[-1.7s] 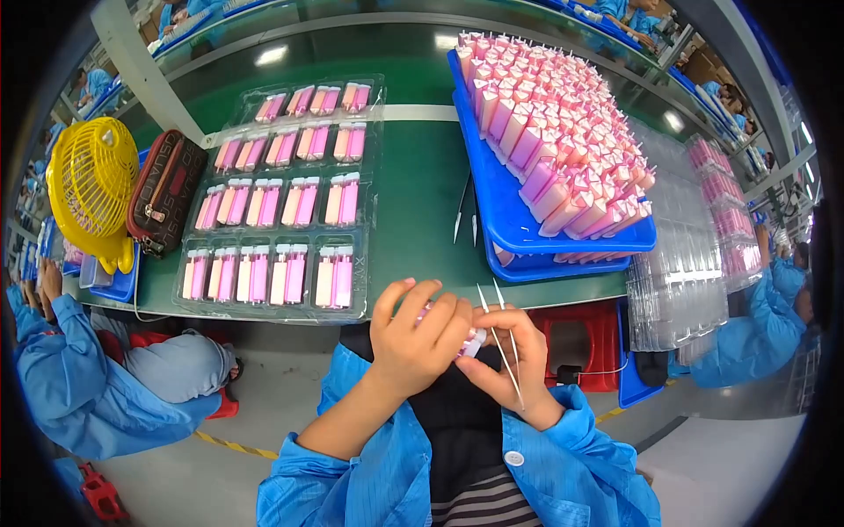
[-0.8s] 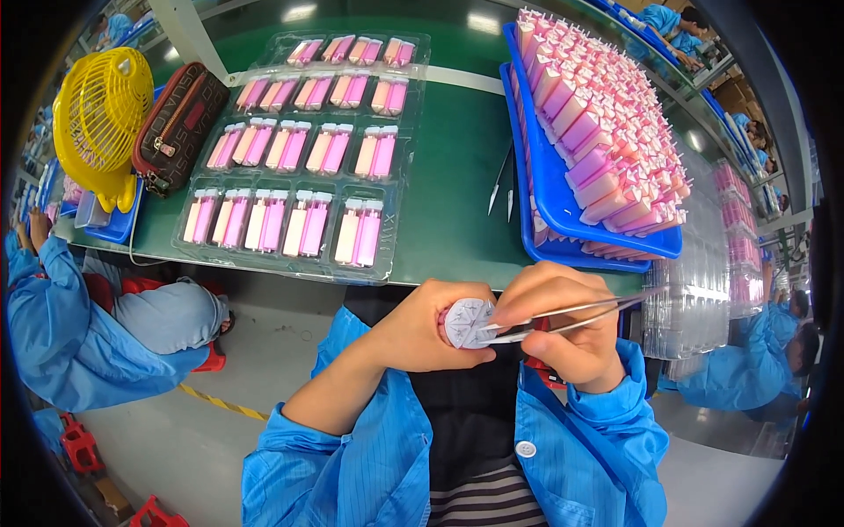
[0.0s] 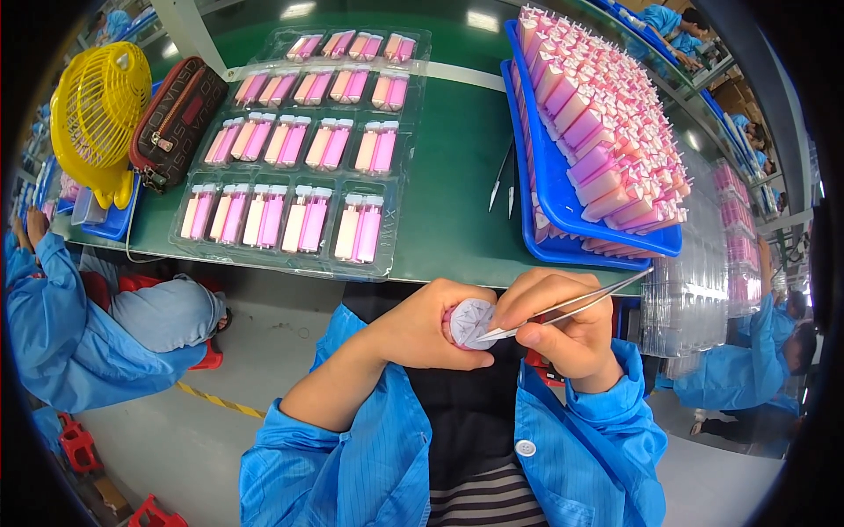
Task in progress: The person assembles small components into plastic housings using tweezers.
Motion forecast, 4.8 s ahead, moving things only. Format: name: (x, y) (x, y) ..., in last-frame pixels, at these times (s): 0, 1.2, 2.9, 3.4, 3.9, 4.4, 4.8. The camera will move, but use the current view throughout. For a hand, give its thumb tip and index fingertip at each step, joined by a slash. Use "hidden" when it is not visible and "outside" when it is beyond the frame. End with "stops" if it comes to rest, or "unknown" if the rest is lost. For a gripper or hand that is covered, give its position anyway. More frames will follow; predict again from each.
right hand: (509, 339)/(508, 324) (502, 345)/(501, 326) (511, 325)/(510, 316) (510, 327)/(511, 318) (511, 323)/(510, 310) (509, 318)/(507, 311) (497, 322)/(498, 316)

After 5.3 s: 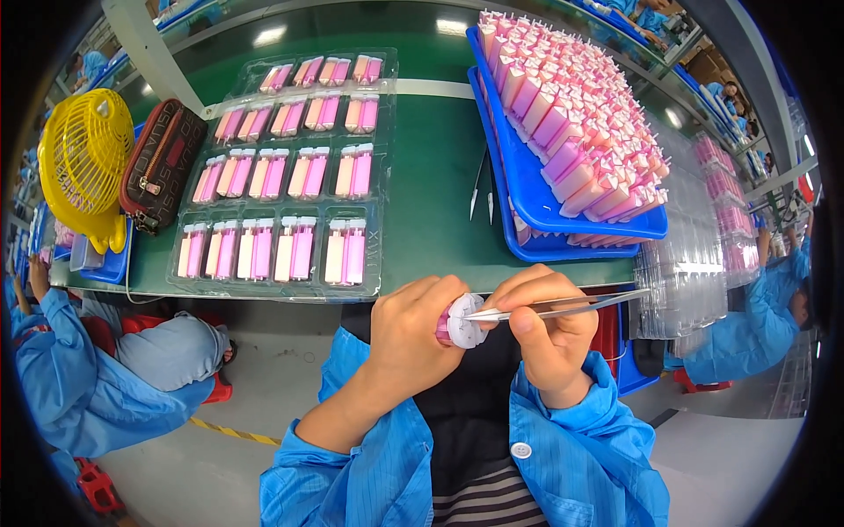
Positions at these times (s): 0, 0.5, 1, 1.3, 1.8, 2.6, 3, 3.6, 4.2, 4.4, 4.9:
left hand: (477, 313)/(462, 304) (473, 309)/(459, 300) (477, 315)/(465, 305) (474, 315)/(461, 305) (473, 311)/(459, 303) (466, 299)/(453, 294) (466, 294)/(449, 293) (457, 295)/(446, 294) (467, 306)/(456, 302) stops
right hand: (504, 315)/(499, 303) (504, 311)/(498, 301) (509, 318)/(502, 310) (491, 319)/(491, 307) (496, 324)/(495, 313) (483, 319)/(487, 307) (499, 309)/(496, 300) (481, 313)/(484, 304) (502, 306)/(500, 294) stops

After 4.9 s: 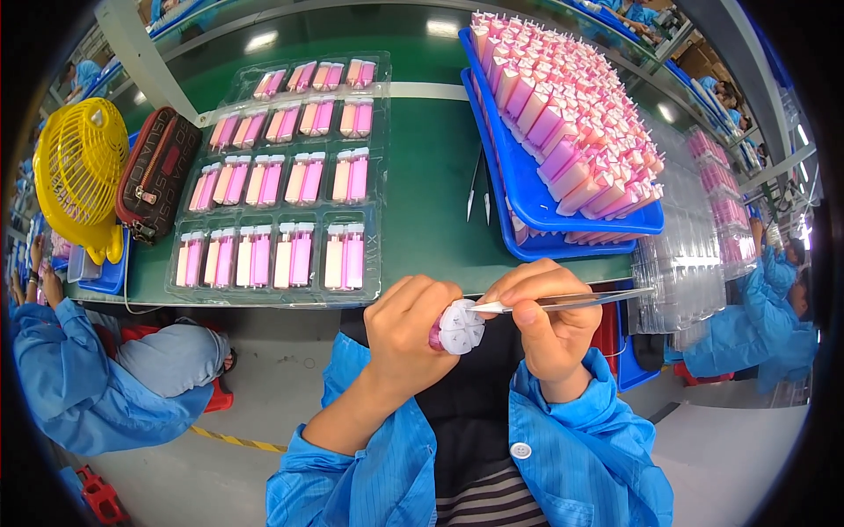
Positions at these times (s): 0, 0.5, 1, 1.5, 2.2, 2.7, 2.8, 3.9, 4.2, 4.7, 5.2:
pink cylindrical cartridge bundle with white cap: (454, 327) (452, 322) (439, 318) (438, 325) (435, 327) (434, 326) (433, 326) (431, 323) (431, 322) (429, 319) (427, 316)
metal tweezers with white tips: (562, 300) (552, 314) (550, 309) (549, 293) (545, 306) (543, 306) (543, 306) (544, 311) (546, 309) (548, 307) (549, 298)
left hand: (467, 307)/(455, 303) (459, 299)/(449, 292) (443, 276)/(432, 285) (435, 276)/(429, 286) (432, 278)/(425, 285) (434, 277)/(425, 287) stops
right hand: (506, 305)/(503, 296) (481, 306)/(486, 297) (495, 304)/(492, 295) (505, 296)/(494, 290) (512, 302)/(495, 296) (497, 309)/(489, 297) (497, 309)/(488, 296) (492, 312)/(485, 297) (494, 309)/(488, 298) (478, 302)/(481, 293) (491, 305)/(489, 294)

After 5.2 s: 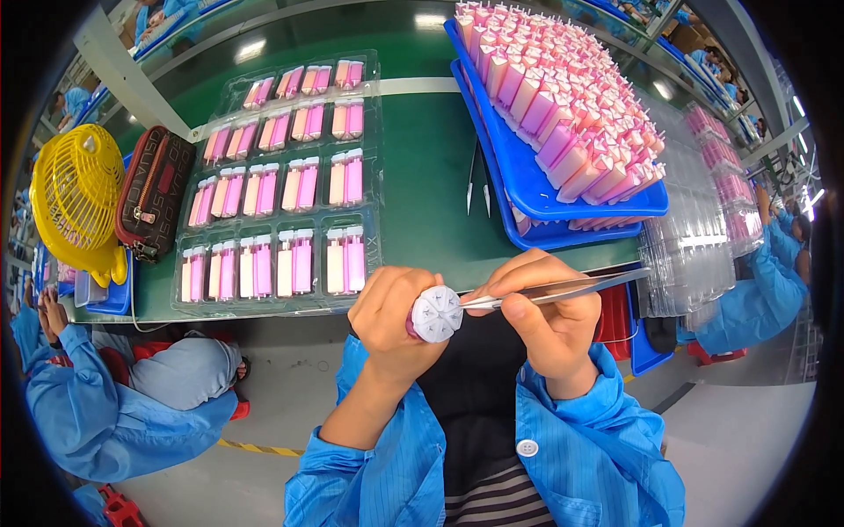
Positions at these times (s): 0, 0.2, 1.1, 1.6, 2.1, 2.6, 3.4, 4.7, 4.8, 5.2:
metal tweezers with white tips: (555, 291) (555, 292) (554, 286) (557, 301) (551, 303) (553, 323) (560, 305) (575, 278) (574, 277) (566, 270)
left hand: (444, 277)/(431, 285) (446, 277)/(433, 285) (450, 279)/(437, 287) (442, 268)/(430, 277) (428, 266)/(420, 280) (424, 272)/(419, 283) (454, 284)/(437, 285) (464, 299)/(447, 289) (464, 304)/(447, 291) (471, 310)/(456, 296)
right hand: (496, 301)/(493, 290) (490, 301)/(491, 292) (489, 297)/(490, 290) (519, 307)/(505, 290) (505, 308)/(496, 294) (482, 316)/(483, 306) (504, 307)/(502, 292) (515, 289)/(505, 283) (528, 281)/(514, 276) (506, 291)/(498, 287)

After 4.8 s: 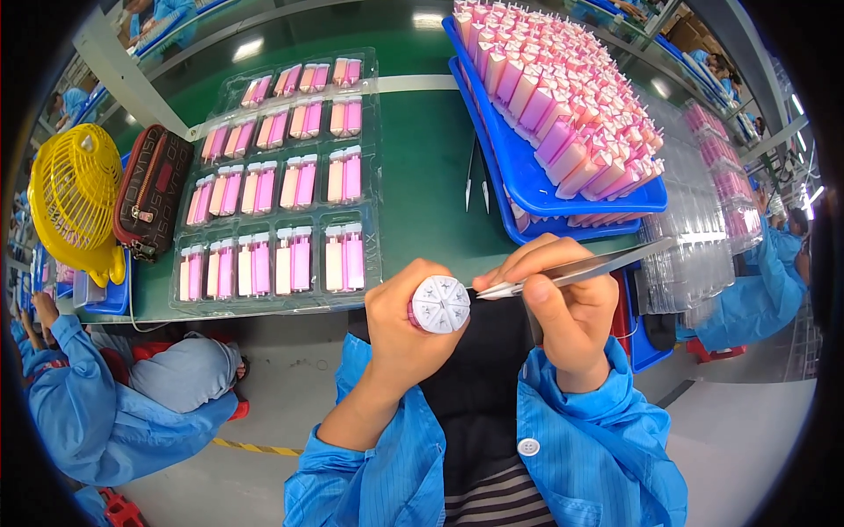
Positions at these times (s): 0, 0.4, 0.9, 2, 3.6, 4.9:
pink cylindrical cartridge bundle with white cap: (438, 304) (444, 307) (449, 314) (444, 309) (455, 294) (465, 297)
metal tweezers with white tips: (575, 271) (568, 264) (567, 271) (569, 335) (572, 286) (574, 285)
left hand: (464, 300)/(447, 287) (471, 306)/(456, 292) (472, 311)/(460, 299) (481, 317)/(466, 297) (482, 291)/(468, 275) (473, 277)/(469, 270)
right hand: (529, 276)/(515, 271) (507, 286)/(499, 282) (501, 302)/(495, 299) (521, 373)/(509, 305) (522, 289)/(508, 260) (530, 287)/(514, 264)

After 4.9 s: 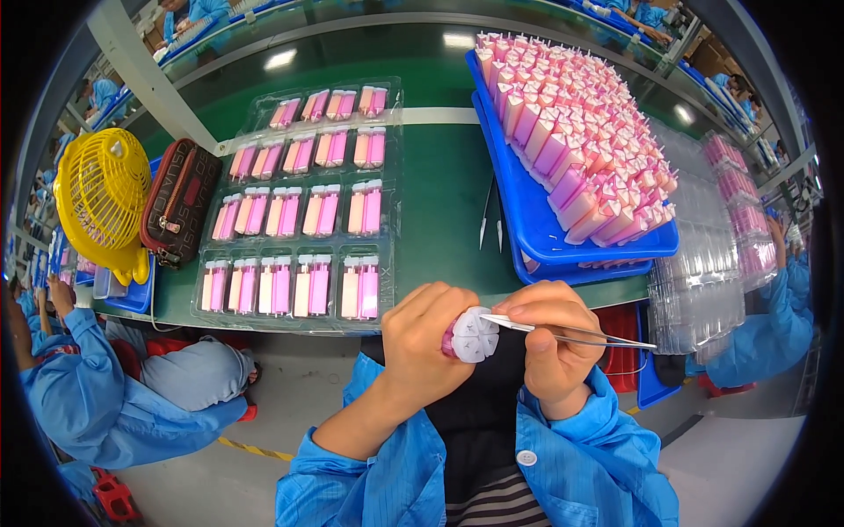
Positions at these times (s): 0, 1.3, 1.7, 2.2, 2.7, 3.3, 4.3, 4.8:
pink cylindrical cartridge bundle with white cap: (468, 335) (455, 325) (453, 326) (470, 333) (472, 334) (471, 323) (260, 110) (267, 105)
metal tweezers with white tips: (567, 333) (533, 378) (520, 381) (553, 330) (551, 325) (563, 329) (516, 316) (511, 320)
left hand: (478, 316)/(473, 311) (488, 333)/(476, 310) (489, 330)/(476, 309) (502, 352)/(489, 330) (500, 351)/(487, 331) (493, 333)/(485, 308) (281, 114)/(244, 105) (271, 111)/(258, 109)
right hand: (525, 334)/(513, 310) (522, 418)/(498, 348) (490, 414)/(471, 349) (501, 344)/(493, 322) (492, 335)/(489, 323) (547, 343)/(500, 302) (487, 327)/(480, 292) (468, 319)/(469, 290)

